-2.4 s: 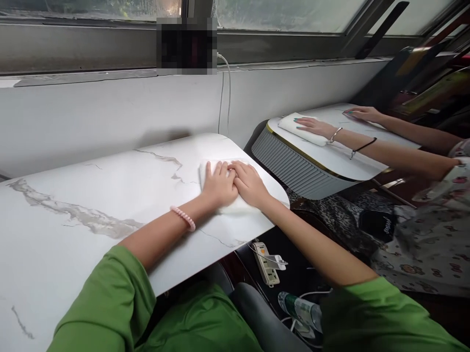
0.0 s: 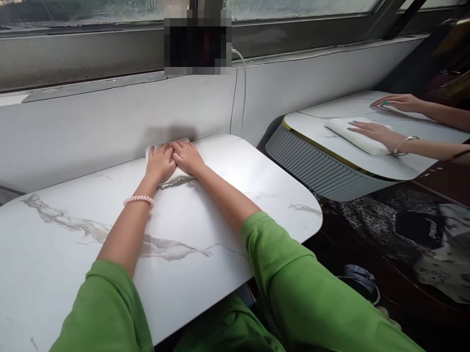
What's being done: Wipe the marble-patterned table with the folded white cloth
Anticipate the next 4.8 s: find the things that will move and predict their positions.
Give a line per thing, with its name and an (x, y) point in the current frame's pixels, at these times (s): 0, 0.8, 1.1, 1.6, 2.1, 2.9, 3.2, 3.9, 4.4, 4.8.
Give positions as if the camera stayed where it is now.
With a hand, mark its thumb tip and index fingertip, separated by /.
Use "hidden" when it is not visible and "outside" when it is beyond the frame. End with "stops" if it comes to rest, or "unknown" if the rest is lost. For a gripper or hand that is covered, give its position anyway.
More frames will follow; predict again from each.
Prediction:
folded white cloth: (170, 164) (191, 219) (202, 275) (158, 232) (141, 181) (156, 280) (152, 303) (99, 198) (97, 204) (82, 295)
left hand: (173, 156)/(176, 148) (192, 213)/(194, 194) (204, 271)/(205, 238) (160, 221)/(161, 200) (139, 172)/(144, 162) (157, 272)/(159, 241) (146, 291)/(148, 258) (95, 192)/(104, 181) (95, 199)/(101, 187) (70, 296)/(77, 265)
right hand: (175, 153)/(168, 150) (196, 209)/(187, 196) (207, 264)/(193, 240) (161, 215)/(153, 205) (140, 168)/(137, 167) (159, 266)/(143, 256) (148, 289)/(131, 280) (97, 188)/(90, 187) (96, 195)/(86, 192) (75, 285)/(55, 277)

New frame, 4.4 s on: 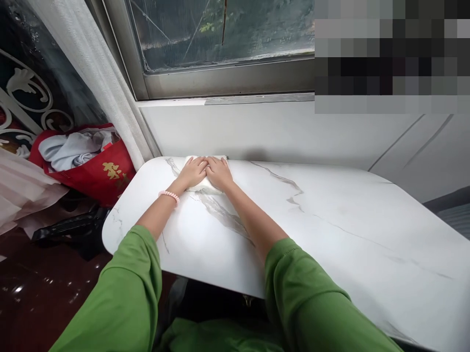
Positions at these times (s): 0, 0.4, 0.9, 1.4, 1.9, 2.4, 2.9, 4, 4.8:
folded white cloth: (204, 174) (186, 221) (173, 223) (172, 170) (168, 171) (136, 223) (137, 215) (167, 172) (160, 240)
left hand: (206, 169)/(210, 163) (183, 217)/(189, 203) (173, 214)/(180, 199) (173, 163)/(179, 159) (168, 166)/(172, 158) (132, 219)/(136, 205) (134, 208)/(137, 196) (166, 167)/(170, 160) (155, 238)/(160, 217)
right hand: (209, 167)/(202, 162) (187, 212)/(177, 202) (177, 210)/(169, 198) (175, 162)/(174, 157) (172, 164)/(170, 157) (133, 216)/(132, 201) (135, 205)/(133, 194) (170, 165)/(166, 161) (157, 233)/(153, 216)

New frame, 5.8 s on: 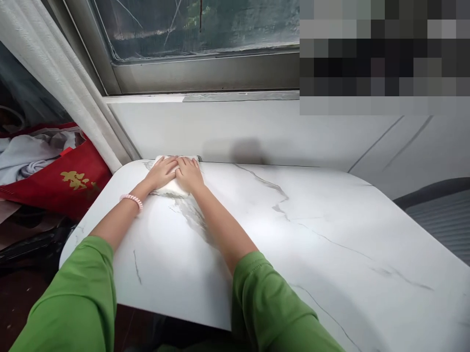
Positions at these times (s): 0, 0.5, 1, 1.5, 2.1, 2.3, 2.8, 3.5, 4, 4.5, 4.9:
folded white cloth: (175, 177) (184, 207) (202, 279) (211, 195) (220, 173) (224, 181) (287, 278) (281, 212) (277, 176) (314, 235) (450, 328)
left hand: (177, 171)/(183, 164) (185, 201)/(190, 187) (207, 273)/(216, 242) (216, 188)/(221, 176) (223, 166)/(230, 160) (228, 174)/(233, 165) (300, 269)/(306, 250) (292, 206)/(295, 191) (287, 171)/(290, 161) (338, 233)/(335, 211) outside
right hand: (180, 169)/(175, 162) (188, 197)/(181, 188) (211, 266)/(199, 242) (220, 184)/(209, 177) (228, 164)/(219, 162) (233, 172)/(223, 168) (303, 264)/(277, 241) (293, 197)/(279, 189) (288, 168)/(277, 160) (344, 223)/(321, 207) outside/(452, 284)

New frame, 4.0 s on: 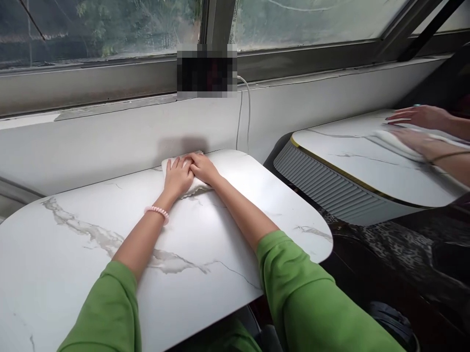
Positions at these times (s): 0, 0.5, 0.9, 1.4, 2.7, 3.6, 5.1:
folded white cloth: (188, 175) (219, 215) (288, 243) (268, 205) (269, 214) (240, 201) (252, 270)
left hand: (190, 169)/(192, 160) (229, 207)/(225, 191) (304, 241)/(296, 218) (277, 198)/(272, 184) (278, 209)/(276, 192) (247, 194)/(248, 180) (266, 274)/(260, 242)
right hand: (192, 166)/(184, 162) (229, 199)/(216, 191) (299, 227)/(281, 214) (275, 192)/(261, 185) (281, 204)/(266, 192) (248, 188)/(238, 183) (265, 263)/(247, 241)

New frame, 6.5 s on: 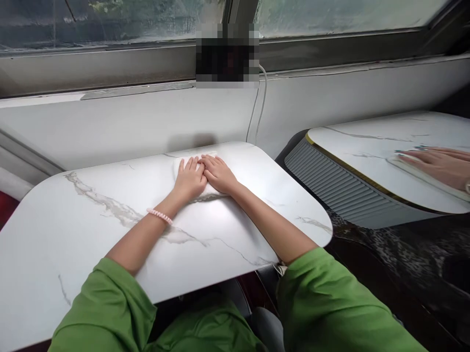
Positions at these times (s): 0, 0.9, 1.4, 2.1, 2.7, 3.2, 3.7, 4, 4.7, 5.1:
folded white cloth: (200, 179) (183, 197) (173, 164) (170, 236) (127, 204) (123, 174) (128, 213) (110, 289) (89, 198) (91, 187)
left hand: (203, 172)/(203, 162) (184, 188)/(189, 176) (173, 156)/(177, 149) (173, 231)/(178, 211) (123, 195)/(133, 182) (121, 166)/(131, 160) (123, 205)/(132, 191) (109, 277)/(122, 246) (86, 189)/(95, 178) (90, 178)/(98, 170)
right hand: (205, 168)/(196, 162) (188, 186)/(181, 178) (177, 154)/(172, 153) (174, 226)/(167, 211) (125, 190)/(122, 186) (125, 163)/(123, 161) (125, 201)/(119, 193) (112, 270)/(101, 258) (88, 185)/(84, 182) (92, 175)/(87, 174)

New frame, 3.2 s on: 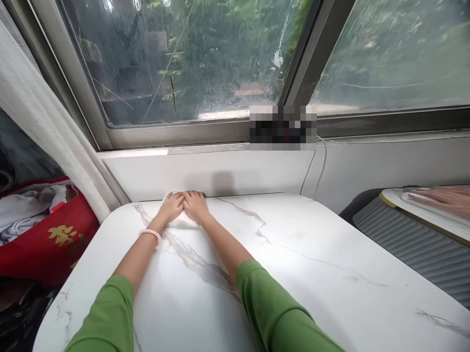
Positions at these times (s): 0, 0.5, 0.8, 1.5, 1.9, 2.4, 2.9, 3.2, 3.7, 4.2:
folded white cloth: (182, 210) (189, 252) (184, 345) (153, 228) (154, 218) (153, 247) (87, 333) (101, 275) (137, 219) (140, 228)
left hand: (182, 202)/(190, 198) (187, 243)/(194, 229) (183, 327)/(197, 291) (154, 220)/(160, 210) (156, 210)/(161, 203) (153, 239)/(157, 225) (82, 322)/(93, 286) (98, 267)/(108, 245) (138, 212)/(146, 204) (141, 221)/(147, 212)
right hand: (186, 201)/(183, 199) (190, 238)/(183, 229) (186, 320)/(173, 299) (156, 216)/(151, 212) (159, 207)/(153, 205) (155, 233)/(149, 230) (79, 321)/(80, 292) (98, 263)/(98, 247) (140, 209)/(137, 205) (142, 219)/(139, 212)

